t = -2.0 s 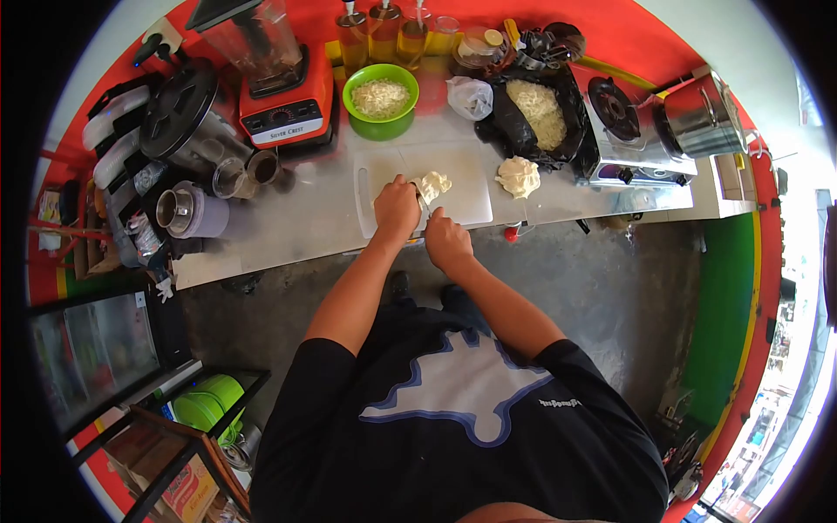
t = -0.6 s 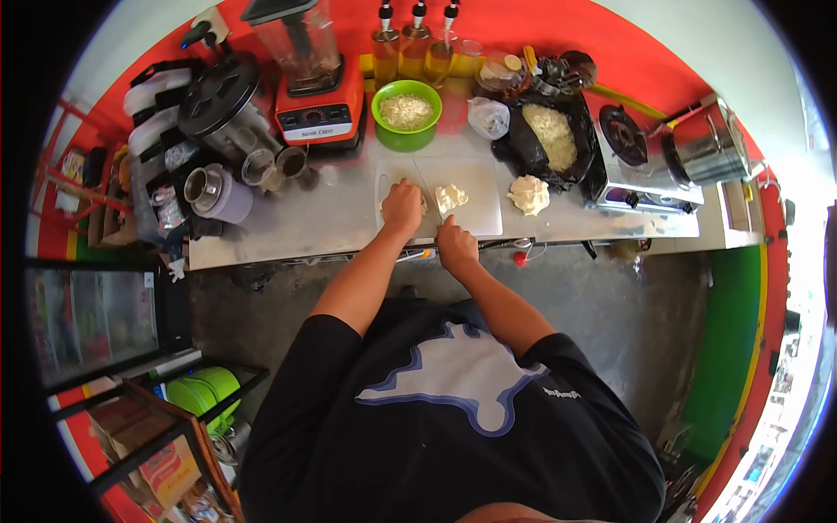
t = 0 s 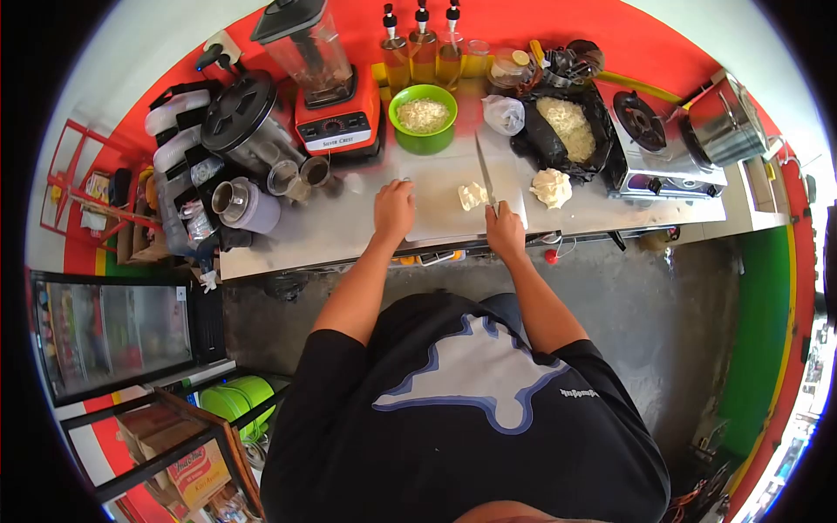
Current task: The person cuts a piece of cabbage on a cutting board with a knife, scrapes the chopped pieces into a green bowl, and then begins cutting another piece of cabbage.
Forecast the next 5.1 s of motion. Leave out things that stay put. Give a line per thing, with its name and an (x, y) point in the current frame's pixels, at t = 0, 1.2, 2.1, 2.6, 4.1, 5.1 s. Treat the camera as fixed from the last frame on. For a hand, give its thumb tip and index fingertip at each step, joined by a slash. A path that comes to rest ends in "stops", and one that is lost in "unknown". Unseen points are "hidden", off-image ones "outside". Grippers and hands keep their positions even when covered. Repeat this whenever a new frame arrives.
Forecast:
kitchen knife: (487, 178) (482, 198) (480, 210) (478, 181) (471, 186) (474, 206)
left hand: (412, 194)/(413, 183) (477, 208)/(475, 197) (473, 207)/(477, 192) (472, 210)/(472, 198) (471, 207)/(469, 189) (468, 208)/(465, 196)
right hand: (488, 204)/(498, 210) (488, 226)/(499, 230) (491, 238)/(495, 234) (494, 217)/(500, 212) (492, 219)/(496, 213) (489, 241)/(495, 237)

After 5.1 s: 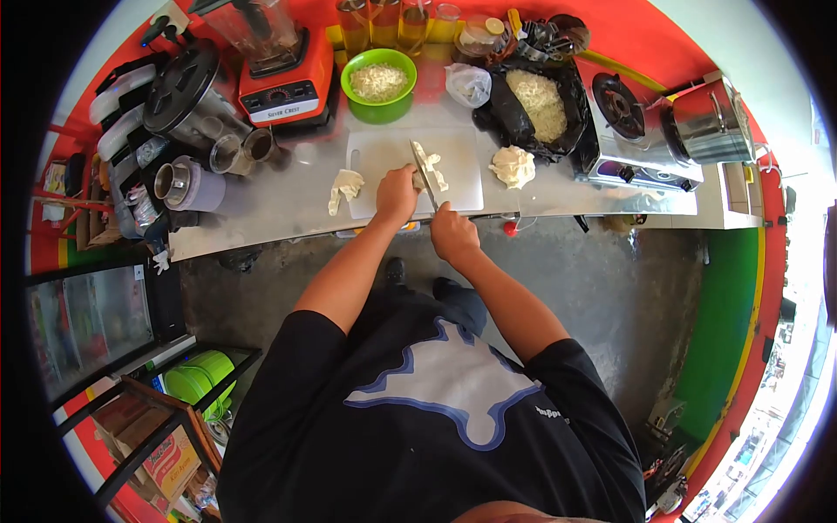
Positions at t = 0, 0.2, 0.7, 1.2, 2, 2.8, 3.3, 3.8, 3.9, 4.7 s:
kitchen knife: (426, 183) (426, 182) (420, 178) (452, 166) (409, 173) (420, 169) (452, 172) (430, 165) (427, 164) (441, 169)
pale cabbage chunk: (426, 170) (426, 170) (426, 170) (423, 167) (397, 174) (363, 172) stops
small cabbage core piece: hidden hidden hidden hidden hidden (398, 199) (431, 197) (418, 194) (418, 195) (430, 187)
left hand: (420, 185)/(418, 172) (415, 182)/(415, 169) (414, 182)/(413, 167) (413, 185)/(406, 169) (381, 198)/(379, 192) (398, 198)/(398, 195) (433, 202)/(429, 191) (410, 192)/(420, 188) (409, 193)/(420, 187) (427, 188)/(429, 185)
right hand: (441, 222)/(447, 217) (440, 219)/(446, 216) (432, 206)/(437, 202) (462, 204)/(470, 198) (417, 208)/(428, 202) (411, 196)/(417, 209) (437, 196)/(435, 203) (437, 201)/(447, 194) (436, 199)/(447, 192) (441, 203)/(452, 205)

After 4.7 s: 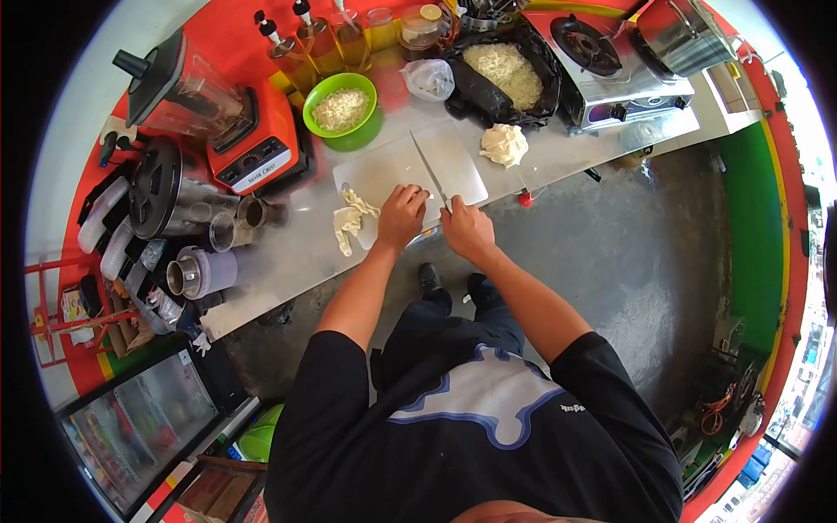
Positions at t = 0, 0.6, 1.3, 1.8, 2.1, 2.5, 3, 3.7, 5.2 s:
kitchen knife: (432, 174) (434, 196) (431, 192) (430, 193) (427, 188) (425, 184) (427, 193) (420, 187) (417, 184)
right hand: (443, 208)/(455, 206) (444, 226)/(456, 223) (447, 222)/(454, 219) (449, 222)/(453, 219) (447, 218)/(451, 215) (446, 216)/(451, 213) (445, 221)/(449, 217) (445, 221)/(448, 215) (445, 217)/(448, 208)

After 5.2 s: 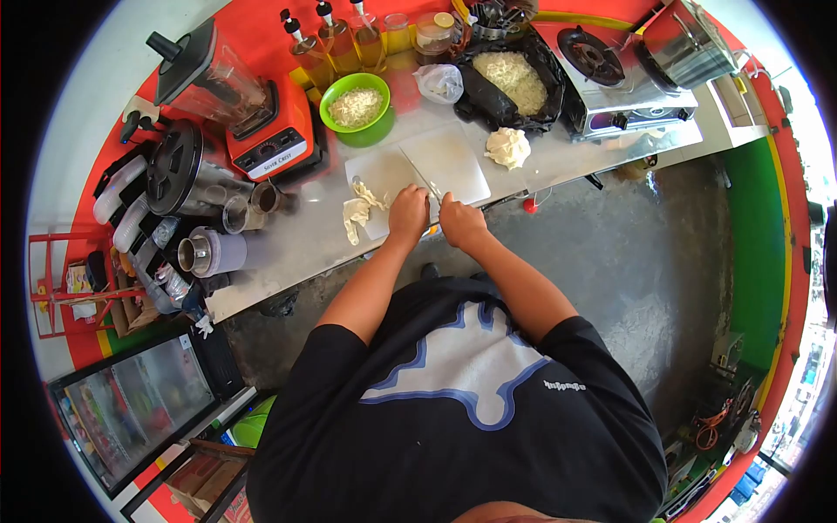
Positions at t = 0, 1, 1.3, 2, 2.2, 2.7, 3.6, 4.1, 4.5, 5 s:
kitchen knife: (424, 180) (445, 174) (444, 169) (429, 184) (429, 185) (429, 182) (426, 180) (427, 183) (425, 182) (422, 178)
right hand: (449, 212)/(452, 204) (465, 201)/(475, 196) (465, 198)/(474, 190) (452, 212)/(459, 207) stops

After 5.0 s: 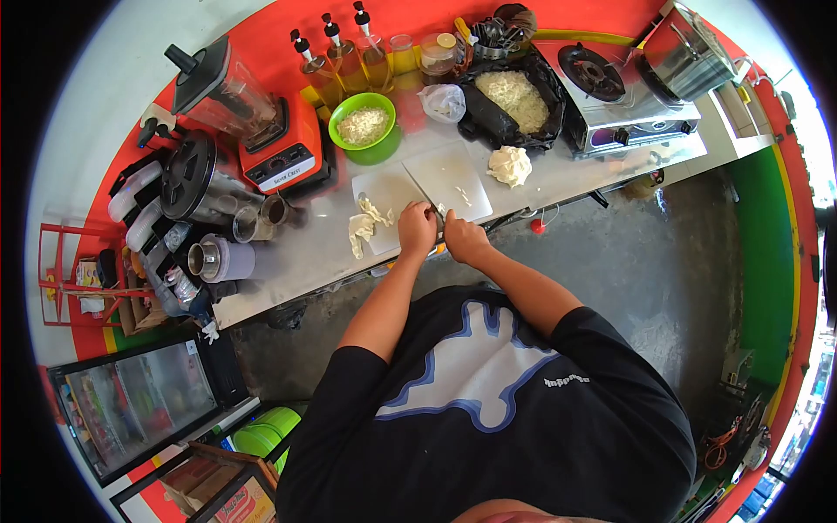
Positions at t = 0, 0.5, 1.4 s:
kitchen knife: (425, 195) (447, 188) (433, 205)
right hand: (454, 233)/(456, 224) (464, 220)/(475, 213) (448, 231)/(457, 224)

